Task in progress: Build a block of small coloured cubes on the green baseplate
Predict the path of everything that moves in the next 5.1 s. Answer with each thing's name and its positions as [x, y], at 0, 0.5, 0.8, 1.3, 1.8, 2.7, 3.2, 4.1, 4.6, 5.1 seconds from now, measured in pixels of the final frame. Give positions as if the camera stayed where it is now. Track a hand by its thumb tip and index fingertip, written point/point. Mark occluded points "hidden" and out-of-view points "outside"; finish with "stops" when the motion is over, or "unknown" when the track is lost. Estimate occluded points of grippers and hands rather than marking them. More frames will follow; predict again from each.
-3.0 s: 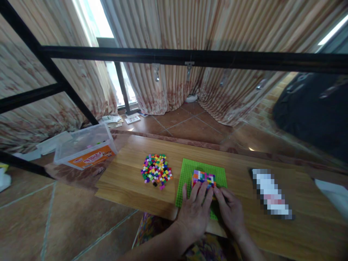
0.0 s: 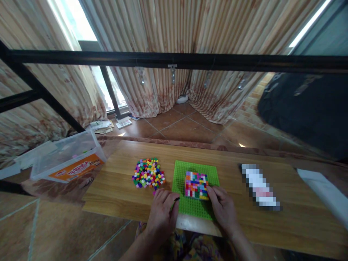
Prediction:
small black cube: [177, 199] [183, 200] [177, 193] [168, 183] [180, 165] hidden hidden hidden hidden hidden
left hand: [177, 201]/[181, 198] [181, 203]/[187, 200] [175, 195]/[181, 193] [168, 185]/[172, 185] [180, 167]/[182, 164] [188, 190]/[196, 187] [198, 193]/[204, 194] [197, 193]/[200, 197] [197, 197]/[201, 197] [196, 199]/[199, 198]

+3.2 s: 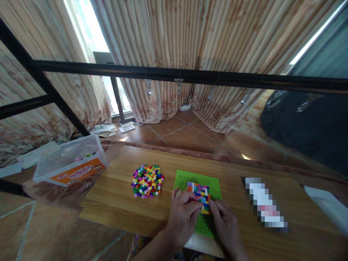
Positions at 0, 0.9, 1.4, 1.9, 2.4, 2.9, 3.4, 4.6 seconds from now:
left hand: [200, 206]/[207, 207] [199, 207]/[202, 211] [199, 211]/[203, 211] [198, 213]/[201, 211] [196, 216]/[203, 207] [194, 218]/[202, 209] [197, 221]/[206, 210] [141, 195]/[147, 191]

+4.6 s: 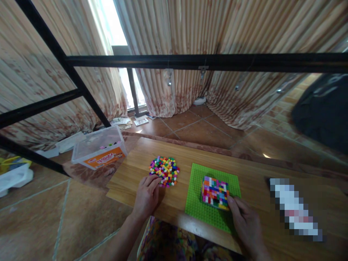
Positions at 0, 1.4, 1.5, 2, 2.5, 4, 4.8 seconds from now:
small green cube: hidden hidden hidden [185, 192] [207, 197] hidden hidden
left hand: [158, 183]/[163, 180] [165, 176]/[167, 174] [165, 176]/[168, 174] [184, 193]/[188, 191] [204, 199]/[208, 199] [206, 210]/[214, 200] [206, 211]/[215, 200]

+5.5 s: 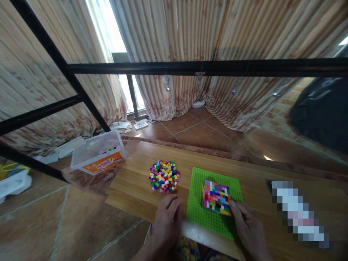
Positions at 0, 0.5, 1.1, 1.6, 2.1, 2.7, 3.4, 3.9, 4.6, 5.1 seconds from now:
left hand: [178, 206]/[183, 201] [167, 193]/[171, 192] [171, 195]/[175, 197] [193, 203]/[198, 203] [203, 202]/[208, 204] [207, 202]/[212, 203] [205, 202]/[210, 199] [207, 201]/[209, 200] [207, 200]/[207, 199] [210, 199]/[207, 194]

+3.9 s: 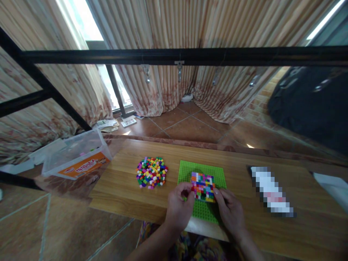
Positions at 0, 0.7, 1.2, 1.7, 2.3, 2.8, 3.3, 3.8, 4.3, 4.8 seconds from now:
small magenta cube: hidden hidden hidden hidden hidden hidden hidden hidden [149, 189] [160, 192]
left hand: [193, 192]/[195, 191] [193, 191]/[193, 191] [197, 190]/[194, 185] [197, 190]/[192, 177] [197, 191]/[192, 177] [201, 191]/[199, 174] [200, 193]/[197, 176] [199, 191]/[197, 177] [154, 189]/[158, 186] [149, 188]/[152, 189]

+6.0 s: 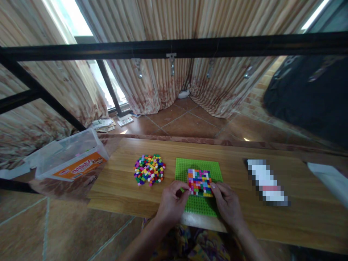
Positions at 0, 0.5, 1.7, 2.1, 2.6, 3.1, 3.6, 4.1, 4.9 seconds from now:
left hand: [189, 191]/[191, 193] [189, 191]/[190, 194] [191, 185]/[189, 192] [191, 185]/[189, 193] [188, 184]/[188, 192] [190, 186]/[188, 193] [192, 193]/[188, 194] [194, 192]/[188, 193] [192, 194]/[188, 195]
right hand: [211, 185]/[215, 199] [211, 185]/[215, 199] [211, 186]/[215, 199] [211, 185]/[214, 199] [212, 185]/[215, 199] [212, 185]/[214, 198] [211, 182]/[209, 182] [204, 178]/[204, 172] [207, 181]/[208, 175]

